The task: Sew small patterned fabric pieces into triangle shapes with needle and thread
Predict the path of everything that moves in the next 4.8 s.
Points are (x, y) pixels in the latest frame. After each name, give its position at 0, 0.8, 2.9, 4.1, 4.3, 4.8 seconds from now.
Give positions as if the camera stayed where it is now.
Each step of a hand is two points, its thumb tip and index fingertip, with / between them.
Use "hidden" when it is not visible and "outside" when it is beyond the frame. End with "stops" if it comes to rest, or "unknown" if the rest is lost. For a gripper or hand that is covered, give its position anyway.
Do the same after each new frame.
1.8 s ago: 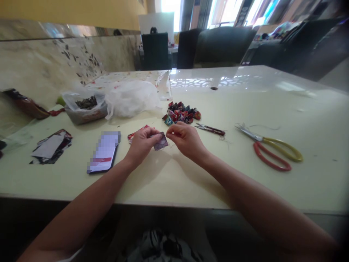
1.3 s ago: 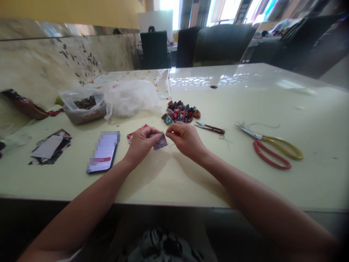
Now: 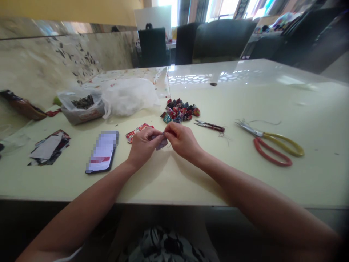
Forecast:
small purple patterned fabric piece: (162, 143) (164, 148) (154, 141) (157, 137) (160, 136) (162, 133)
sewing needle with thread: (164, 134) (166, 137) (252, 102) (207, 117) stops
left hand: (165, 135)/(164, 136) (169, 142)/(167, 143) (158, 135)/(154, 136) (159, 128)/(158, 133) (158, 127)/(159, 133) (160, 131)/(157, 128)
right hand: (167, 134)/(168, 137) (165, 135)/(168, 137) (259, 98)/(255, 96) (162, 135)/(166, 137) (166, 132)/(169, 136) (168, 129)/(171, 135)

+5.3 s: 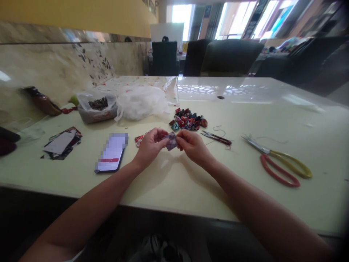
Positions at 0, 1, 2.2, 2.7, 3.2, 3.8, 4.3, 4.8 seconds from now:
small purple patterned fabric piece: (172, 142) (172, 148) (173, 152) (173, 147) (174, 142) stops
left hand: (172, 139)/(168, 136) (177, 147)/(175, 149) (174, 154)/(175, 155) (173, 149)/(175, 148) (175, 148)/(177, 146) (171, 140)/(168, 141) (175, 145)/(172, 143) (170, 143)/(167, 145)
right hand: (176, 139)/(179, 144) (173, 139)/(172, 138) (173, 150)/(176, 153) (175, 142)/(176, 145) (175, 142)/(179, 143) (173, 143)/(173, 145) (175, 140)/(178, 140) (171, 145)/(174, 142)

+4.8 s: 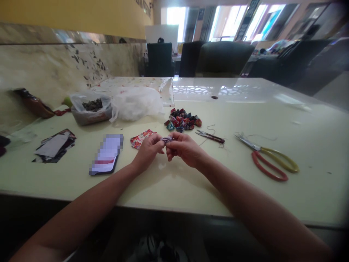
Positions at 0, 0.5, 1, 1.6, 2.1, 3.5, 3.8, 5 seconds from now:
left hand: (165, 143)/(162, 145) (166, 143)/(161, 144) (163, 141)/(161, 146) (168, 142)/(162, 145) (162, 138)/(157, 145) (162, 138)/(159, 136) (162, 140)/(158, 142) (164, 146)/(161, 148)
right hand: (166, 145)/(168, 142) (167, 143)/(169, 141) (164, 146)/(168, 143) (168, 141)/(172, 142) (164, 147)/(167, 150) (164, 146)/(167, 149) (166, 145)/(170, 147) (171, 143)/(173, 147)

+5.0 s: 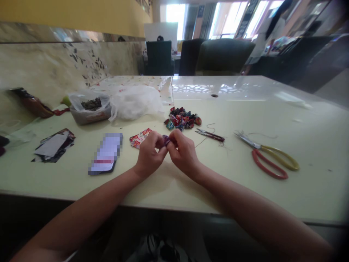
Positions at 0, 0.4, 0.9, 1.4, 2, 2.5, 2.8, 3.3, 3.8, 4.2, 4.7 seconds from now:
small purple patterned fabric piece: (166, 140) (169, 139) (172, 136) (170, 138) (170, 141) (169, 143) (170, 140) (175, 137) stops
left hand: (164, 144)/(160, 147) (166, 146)/(164, 146) (169, 143)/(165, 140) (170, 142)/(165, 145) (170, 146)/(165, 148) (169, 148)/(166, 149) (171, 147)/(164, 151) (170, 140)/(168, 139) (169, 141)/(168, 141) (168, 141)/(165, 143) (168, 138)/(166, 140)
right hand: (171, 142)/(173, 145) (171, 143)/(169, 138) (175, 136)/(177, 143) (174, 139)/(172, 137) (175, 141)/(168, 141) (173, 141)/(168, 142) (176, 141)/(174, 144) (177, 138)/(177, 140) (175, 139)/(175, 143) (178, 138)/(172, 135) (178, 140)/(171, 138)

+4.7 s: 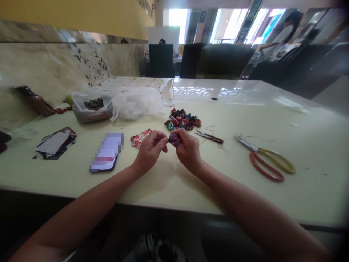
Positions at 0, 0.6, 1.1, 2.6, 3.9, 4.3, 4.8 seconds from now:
small purple patterned fabric piece: (174, 139) (157, 132) (149, 128) (135, 120) (158, 143) (162, 143) (158, 147)
sewing needle with thread: (208, 130) (208, 130) (171, 139) (190, 124) (233, 114) (181, 130) (170, 142)
left hand: (169, 138)/(166, 140) (157, 128)/(153, 129) (151, 123)/(147, 125) (134, 116)/(132, 117) (161, 139)/(157, 137) (162, 139)/(158, 141) (160, 142)/(156, 146)
right hand: (178, 140)/(172, 139) (170, 136)/(170, 141) (171, 138)/(174, 142) (187, 125)/(189, 128) (244, 100)/(251, 103) (178, 130)/(180, 133) (169, 140)/(167, 142)

